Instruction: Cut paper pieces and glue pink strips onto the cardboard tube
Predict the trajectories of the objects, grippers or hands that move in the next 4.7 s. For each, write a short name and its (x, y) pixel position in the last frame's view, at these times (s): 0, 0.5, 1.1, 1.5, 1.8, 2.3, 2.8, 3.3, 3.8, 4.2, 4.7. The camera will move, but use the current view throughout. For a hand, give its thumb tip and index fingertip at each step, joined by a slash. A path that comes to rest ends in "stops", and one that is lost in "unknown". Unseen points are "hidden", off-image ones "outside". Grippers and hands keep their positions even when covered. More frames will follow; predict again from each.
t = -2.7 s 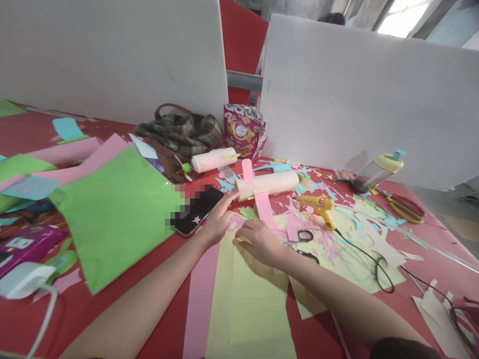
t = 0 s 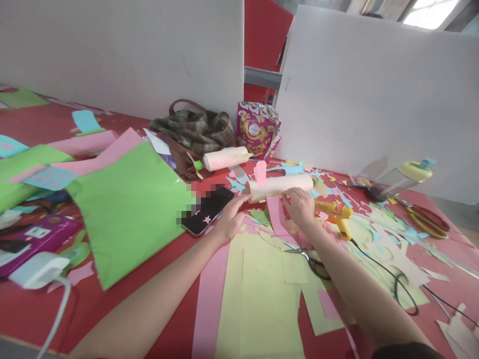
cream paper-covered tube with pink strips and propeller: (279, 186) (279, 187) (276, 187) (273, 190) (274, 187) (258, 234) (260, 216) (246, 194) stops
yellow hot glue gun: (337, 213) (337, 213) (337, 213) (337, 213) (337, 213) (337, 213) (337, 213) (337, 213) (341, 213) (367, 210) (322, 212)
left hand: (241, 215)/(253, 197) (241, 215)/(253, 197) (240, 215)/(253, 200) (238, 214)/(249, 204) (237, 204)/(240, 199) unknown
right hand: (286, 196)/(283, 199) (287, 194)/(283, 195) (292, 191)/(277, 176) (288, 194)/(276, 181) (291, 194)/(279, 179) (276, 220)/(258, 215) (293, 207)/(278, 194) (339, 243)/(348, 244) (333, 224)/(337, 227) (341, 219)/(337, 220) (307, 229)/(304, 228)

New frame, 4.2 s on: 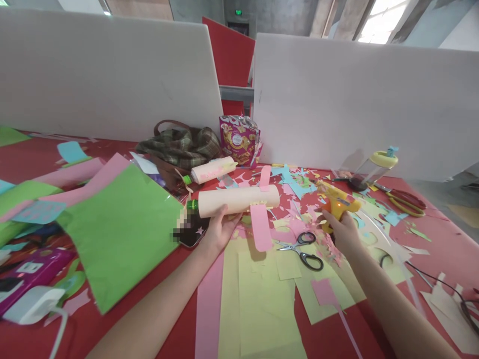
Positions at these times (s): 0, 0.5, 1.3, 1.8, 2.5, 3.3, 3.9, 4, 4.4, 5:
yellow hot glue gun: (338, 200) (298, 208) (282, 219) (283, 219) (287, 217) (313, 214) stops
right hand: (322, 212)/(321, 213) (293, 225)/(291, 225) (280, 230)/(284, 232) (281, 230)/(286, 235) (285, 230)/(289, 234) (310, 224)/(316, 228) (257, 262)/(254, 254) (244, 261)/(246, 251) (243, 268)/(248, 257) (244, 242)/(242, 244)

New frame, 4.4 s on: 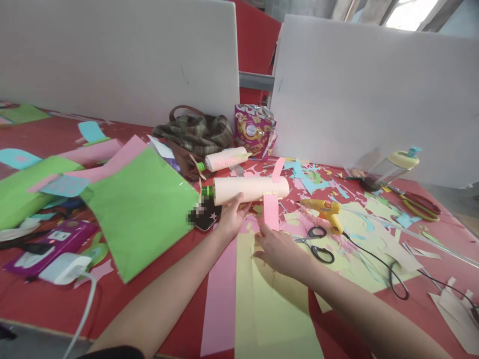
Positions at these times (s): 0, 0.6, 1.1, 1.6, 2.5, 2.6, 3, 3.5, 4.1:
right hand: (255, 254)/(259, 244) (255, 230)/(253, 232) (256, 231)/(252, 233) (254, 232)/(251, 236) (262, 219)/(258, 224) (270, 206)/(268, 209) (273, 200)/(270, 202) (272, 200)/(268, 203) (274, 197)/(269, 198)

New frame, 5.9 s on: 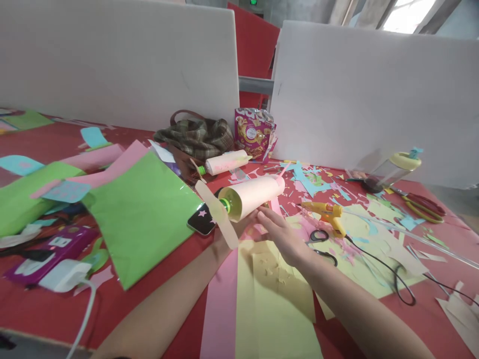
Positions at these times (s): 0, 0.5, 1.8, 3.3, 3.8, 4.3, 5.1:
cream paper-covered tube with pink strips and propeller: (257, 195) (262, 196) (277, 191) stops
yellow hot glue gun: (327, 212) (327, 212) (327, 212) hidden (315, 260) (303, 262) (302, 262)
right hand: (259, 213)/(249, 212) (267, 204)/(260, 212) (320, 235)/(328, 245) unknown

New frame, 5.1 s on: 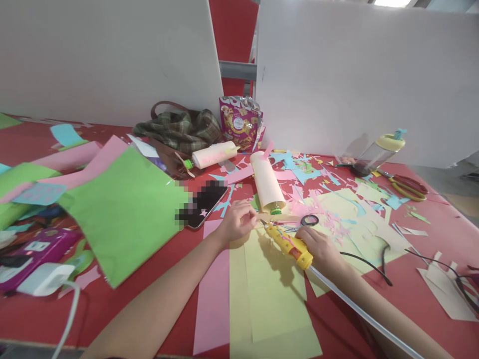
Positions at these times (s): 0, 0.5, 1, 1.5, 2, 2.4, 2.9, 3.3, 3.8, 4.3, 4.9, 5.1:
yellow hot glue gun: (291, 246) (295, 248) (296, 247) (297, 246) (296, 245) (296, 245) (324, 207) (318, 205) (317, 207) stops
left hand: (255, 217)/(253, 223) (254, 217)/(253, 223) (254, 217)/(253, 224) (254, 217)/(253, 224) (255, 218)/(253, 224) (256, 217)/(253, 224) (253, 215)/(254, 221) (237, 214)/(240, 217) (242, 223)/(243, 225) (243, 219)/(242, 225) (265, 232)/(259, 231) (264, 233)/(261, 231)
right hand: (296, 243)/(297, 245) (302, 245)/(295, 239) (303, 243)/(300, 242) (302, 242)/(303, 244) (302, 240)/(302, 242) (306, 240)/(301, 237) (332, 216)/(328, 205) (324, 214)/(322, 204) (324, 212)/(324, 205) (289, 228)/(286, 229) (269, 233)/(270, 236) (272, 233)/(273, 236)

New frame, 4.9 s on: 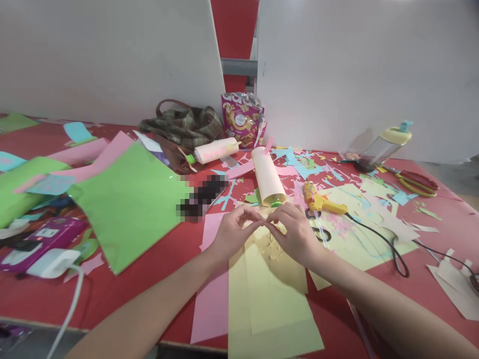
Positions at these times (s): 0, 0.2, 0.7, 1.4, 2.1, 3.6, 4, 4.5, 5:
left hand: (263, 221)/(258, 220) (263, 222)/(260, 221) (258, 215)/(260, 213) (259, 215)/(261, 215) (259, 215)/(262, 217) (245, 208)/(242, 213) (256, 212)/(257, 216) (253, 210)/(253, 214) (258, 212)/(257, 218)
right hand: (268, 223)/(268, 226) (271, 223)/(272, 227) (270, 216)/(270, 222) (267, 214)/(269, 221) (268, 213)/(270, 220) (272, 210)/(273, 217) (263, 219)/(264, 220) (278, 210)/(279, 217) (272, 212)/(273, 219)

